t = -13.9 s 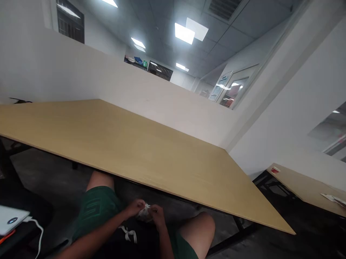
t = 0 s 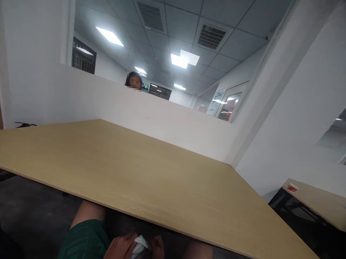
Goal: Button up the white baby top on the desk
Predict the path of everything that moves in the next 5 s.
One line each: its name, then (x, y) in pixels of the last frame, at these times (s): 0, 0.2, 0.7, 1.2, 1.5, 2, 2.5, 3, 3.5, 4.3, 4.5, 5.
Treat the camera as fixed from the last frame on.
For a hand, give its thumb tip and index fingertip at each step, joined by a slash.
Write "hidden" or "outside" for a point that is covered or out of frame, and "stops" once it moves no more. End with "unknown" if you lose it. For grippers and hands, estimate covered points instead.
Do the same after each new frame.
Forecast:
white patterned baby top: (140, 248) (138, 253) outside (144, 254) (151, 235) (159, 199) (165, 184) (163, 184) (166, 183) (164, 181) (165, 182) (166, 177)
left hand: (136, 240)/(140, 240) (128, 240)/(134, 234) (111, 220)/(115, 219) (110, 212)/(104, 222) (115, 191)/(113, 197) (145, 161)/(142, 162) (150, 157)/(148, 159) (145, 163)/(142, 162) unknown

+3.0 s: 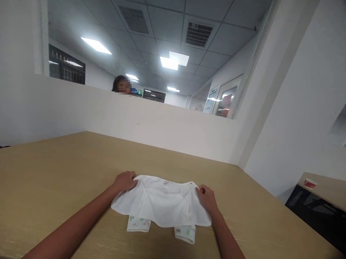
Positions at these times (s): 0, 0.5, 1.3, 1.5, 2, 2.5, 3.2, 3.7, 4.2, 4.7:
white patterned baby top: (162, 206) (165, 204) (162, 205) (163, 207) (165, 198) (161, 199) (162, 196) (159, 193) (158, 195) (155, 197)
right hand: (197, 187)/(201, 194) (196, 185)/(202, 194) (179, 187)/(179, 190) (187, 196)/(193, 202) (191, 189)/(192, 189) (192, 195)/(193, 193) (190, 190)/(189, 188) (163, 216)/(163, 211) (163, 205)/(158, 204) (151, 233)/(149, 228)

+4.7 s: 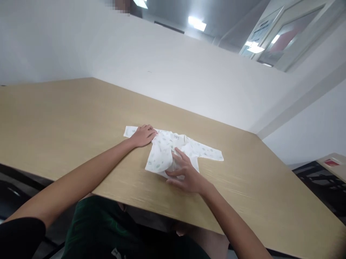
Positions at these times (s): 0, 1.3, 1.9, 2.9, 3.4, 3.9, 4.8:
white patterned baby top: (171, 153) (177, 156) (177, 155) (175, 152) (178, 154) stops
left hand: (156, 133)/(158, 135) (170, 159)/(175, 148) (170, 160)/(175, 147) (170, 157)/(173, 147) (174, 156)/(172, 146) (175, 164)/(176, 148) (169, 143)/(171, 139)
right hand: (168, 182)/(166, 177) (185, 143)/(182, 142) (187, 141)/(184, 142) (177, 170)/(180, 168) (184, 177)/(183, 178) (180, 153)/(183, 144) (193, 146)/(190, 143)

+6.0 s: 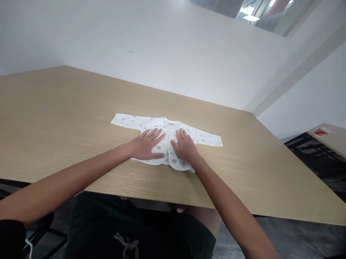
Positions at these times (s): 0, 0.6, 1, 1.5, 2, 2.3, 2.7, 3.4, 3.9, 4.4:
white patterned baby top: (168, 145) (167, 146) (169, 148) (169, 146) (170, 145) (169, 139) (171, 128) (170, 139) (168, 144) (169, 145)
left hand: (164, 156)/(165, 135) (164, 143)/(164, 130) (167, 126)/(168, 127) (168, 129)/(168, 130) stops
right hand: (172, 141)/(177, 131) (171, 141)/(175, 131) (175, 130)/(174, 130) (175, 131)/(174, 133) (174, 129)/(173, 132) (175, 130)/(173, 132) stops

